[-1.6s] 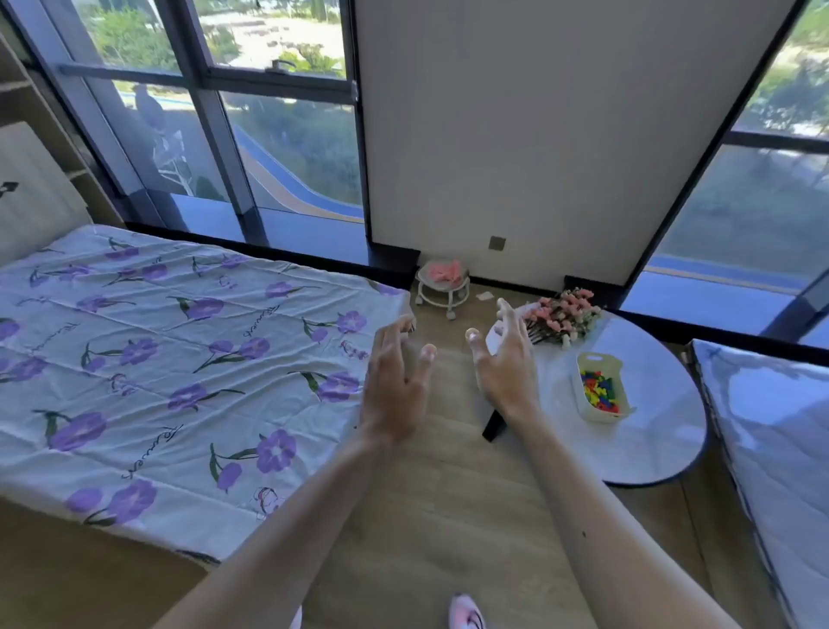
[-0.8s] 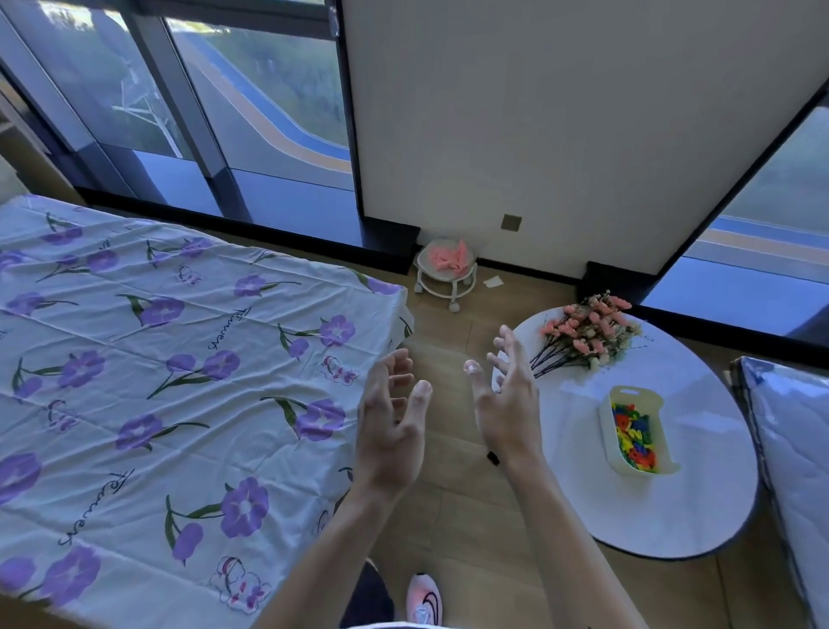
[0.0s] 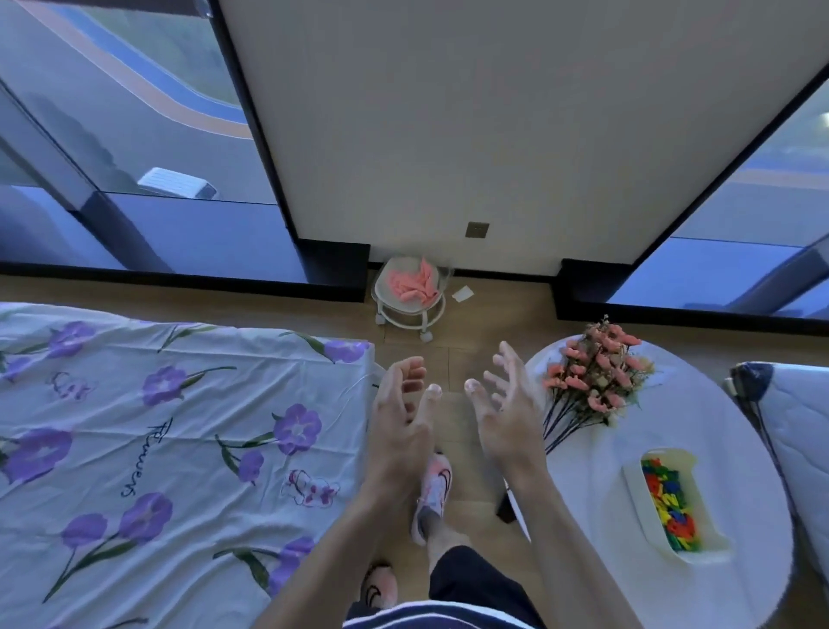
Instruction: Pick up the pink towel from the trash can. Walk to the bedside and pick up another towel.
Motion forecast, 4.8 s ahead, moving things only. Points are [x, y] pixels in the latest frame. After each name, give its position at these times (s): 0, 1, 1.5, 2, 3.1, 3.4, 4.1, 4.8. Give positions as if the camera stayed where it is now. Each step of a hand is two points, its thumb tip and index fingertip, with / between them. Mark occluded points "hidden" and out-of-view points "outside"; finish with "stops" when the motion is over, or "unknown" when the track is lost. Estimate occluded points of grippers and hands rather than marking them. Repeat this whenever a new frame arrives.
pink towel: [413, 283] [413, 283] [413, 283] [436, 245] [701, 326] [815, 550] hidden hidden
left hand: [432, 381]/[427, 359] [424, 277]/[421, 276] [417, 304]/[417, 301] [433, 242]/[433, 240] [708, 306]/[752, 311] [816, 542]/outside unknown
right hand: [471, 379]/[504, 340] [444, 246]/[459, 235] [452, 287]/[467, 279] [473, 254]/[491, 248] [737, 438]/[819, 491] outside unknown

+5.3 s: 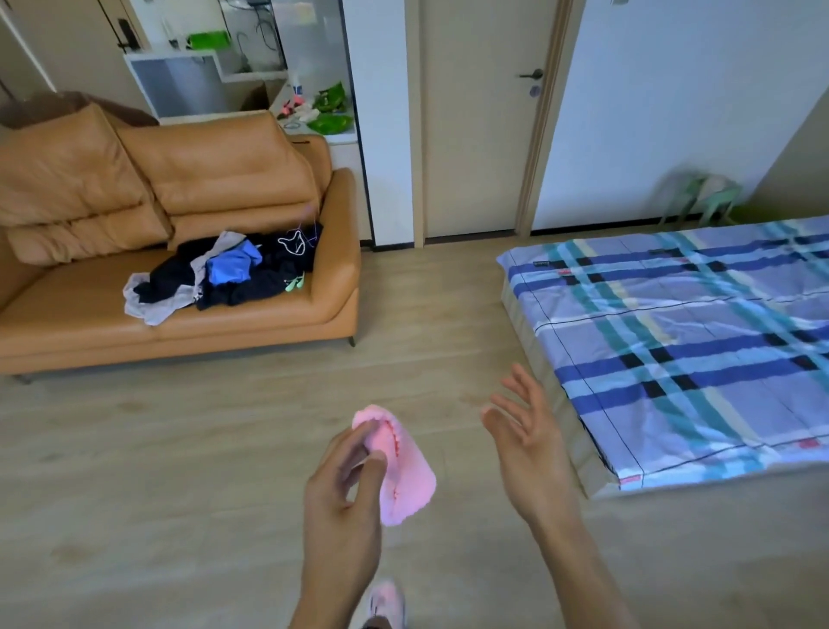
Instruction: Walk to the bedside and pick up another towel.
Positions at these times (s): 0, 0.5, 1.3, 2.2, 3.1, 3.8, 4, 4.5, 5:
pink towel: [399, 464] [431, 227] [468, 117] [533, 72] [645, 69] [722, 85] [726, 92] [728, 117] [722, 127]
left hand: [380, 458]/[394, 424] [426, 224]/[434, 212] [462, 112]/[467, 110] [533, 65]/[538, 68] [647, 59]/[651, 64] [720, 75]/[721, 82] [726, 84]/[730, 88] [727, 111]/[733, 111] [721, 119]/[723, 124]
right hand: [487, 407]/[512, 363] [494, 223]/[510, 202] [506, 116]/[517, 107] [560, 90]/[572, 87] [667, 77]/[681, 79] [735, 98]/[745, 103] [737, 113]/[747, 118] [714, 163]/[718, 167] [715, 172]/[716, 176]

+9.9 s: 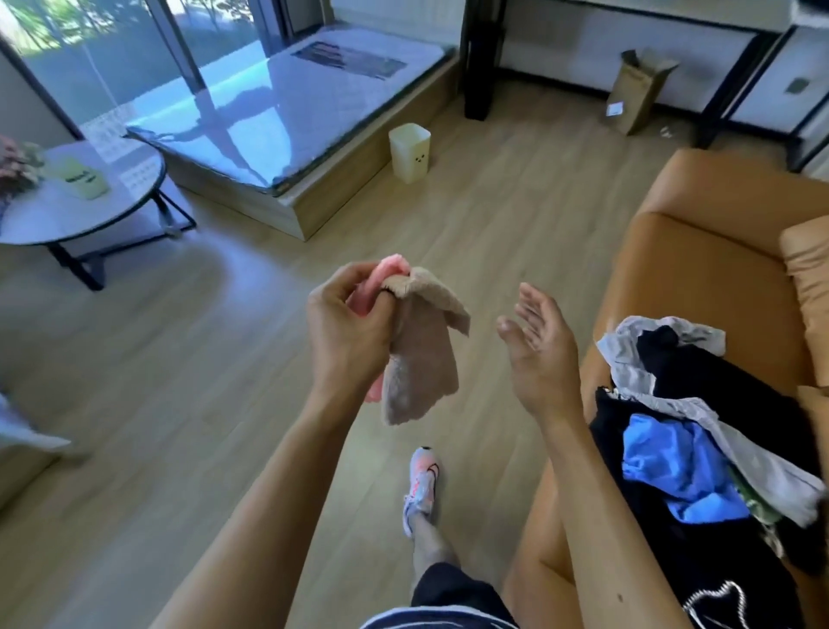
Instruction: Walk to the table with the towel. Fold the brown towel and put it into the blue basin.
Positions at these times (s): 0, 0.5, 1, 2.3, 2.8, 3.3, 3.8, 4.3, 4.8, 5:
pink towel: [378, 283] outside outside outside outside outside outside outside outside outside
brown towel: [421, 345] [478, 122] [535, 27] outside outside outside outside outside outside outside
left hand: [396, 284]/[405, 265] [467, 86]/[474, 70] outside outside outside outside outside outside outside outside
right hand: [502, 317]/[519, 283] [538, 124]/[554, 111] [583, 25]/[600, 14] outside outside outside outside outside outside outside

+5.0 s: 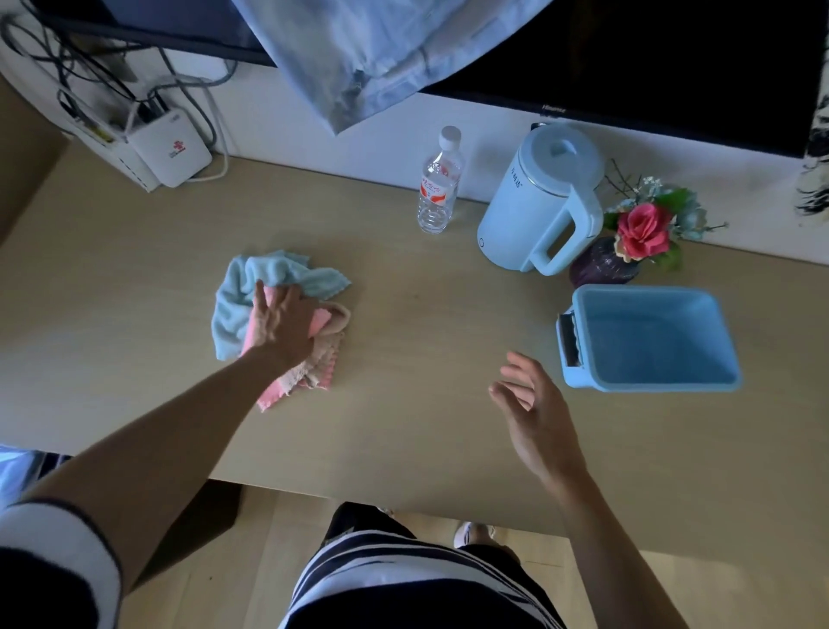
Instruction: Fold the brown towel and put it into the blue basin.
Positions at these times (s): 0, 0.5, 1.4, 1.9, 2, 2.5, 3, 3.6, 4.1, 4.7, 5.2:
brown towel: [321, 348] [307, 339] [331, 280] [427, 400] [435, 406] [488, 334] [475, 343] [454, 369] [444, 424] [441, 418] [446, 415]
left hand: [309, 339]/[305, 315] [277, 308]/[280, 302] [293, 231]/[304, 234] [449, 309]/[452, 298] [435, 312]/[435, 311] [405, 301]/[415, 295] [385, 271]/[384, 266] [366, 412]/[365, 402] [374, 408]/[371, 410] [371, 366]/[367, 357] [421, 440]/[418, 397]
right hand: [494, 384]/[506, 353] [483, 385]/[495, 352] [450, 349]/[468, 308] [469, 347]/[459, 341] [499, 346]/[485, 340] [589, 339]/[582, 324] [582, 305]/[579, 305] [532, 444]/[523, 434] [515, 439]/[528, 455] [519, 405]/[535, 390] [480, 465]/[491, 413]

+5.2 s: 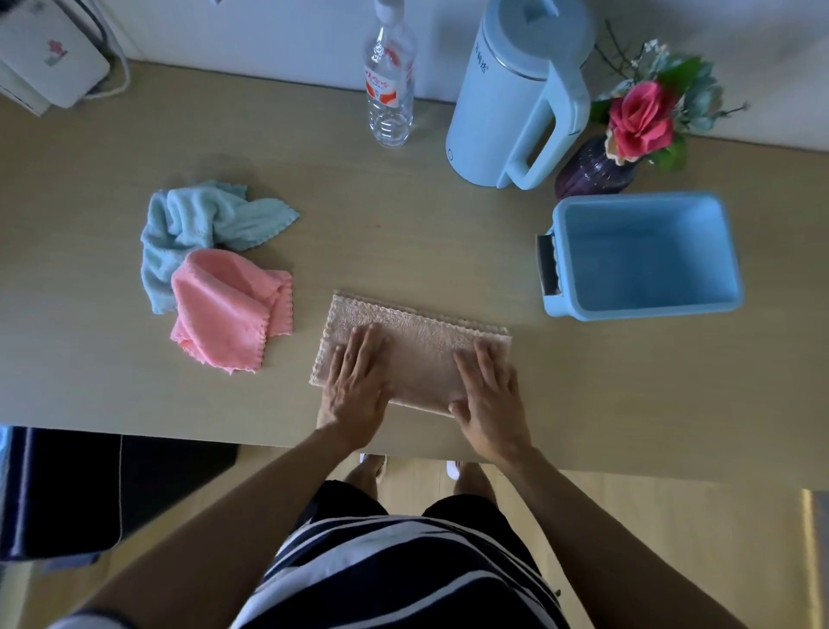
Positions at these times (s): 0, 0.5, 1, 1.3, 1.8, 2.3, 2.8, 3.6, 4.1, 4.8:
brown towel: [414, 355] [401, 359] [401, 350] [410, 363] [413, 359] [411, 355] [414, 352] [442, 299] [739, 241] [659, 260]
left hand: [389, 383]/[383, 339] [373, 331]/[401, 319] [384, 451]/[402, 395] [396, 394]/[378, 401] [371, 381]/[367, 358] [370, 366]/[373, 336] [400, 370]/[393, 320] [435, 306]/[434, 285] [714, 260]/[695, 183] [646, 279]/[640, 240]
right hand: [453, 404]/[463, 350] [444, 433]/[424, 398] [426, 411]/[416, 401] [415, 428]/[422, 381] [436, 339]/[447, 340] [437, 335]/[459, 301] [414, 385]/[431, 336] [482, 328]/[536, 269] [792, 277]/outside [706, 259]/[684, 243]

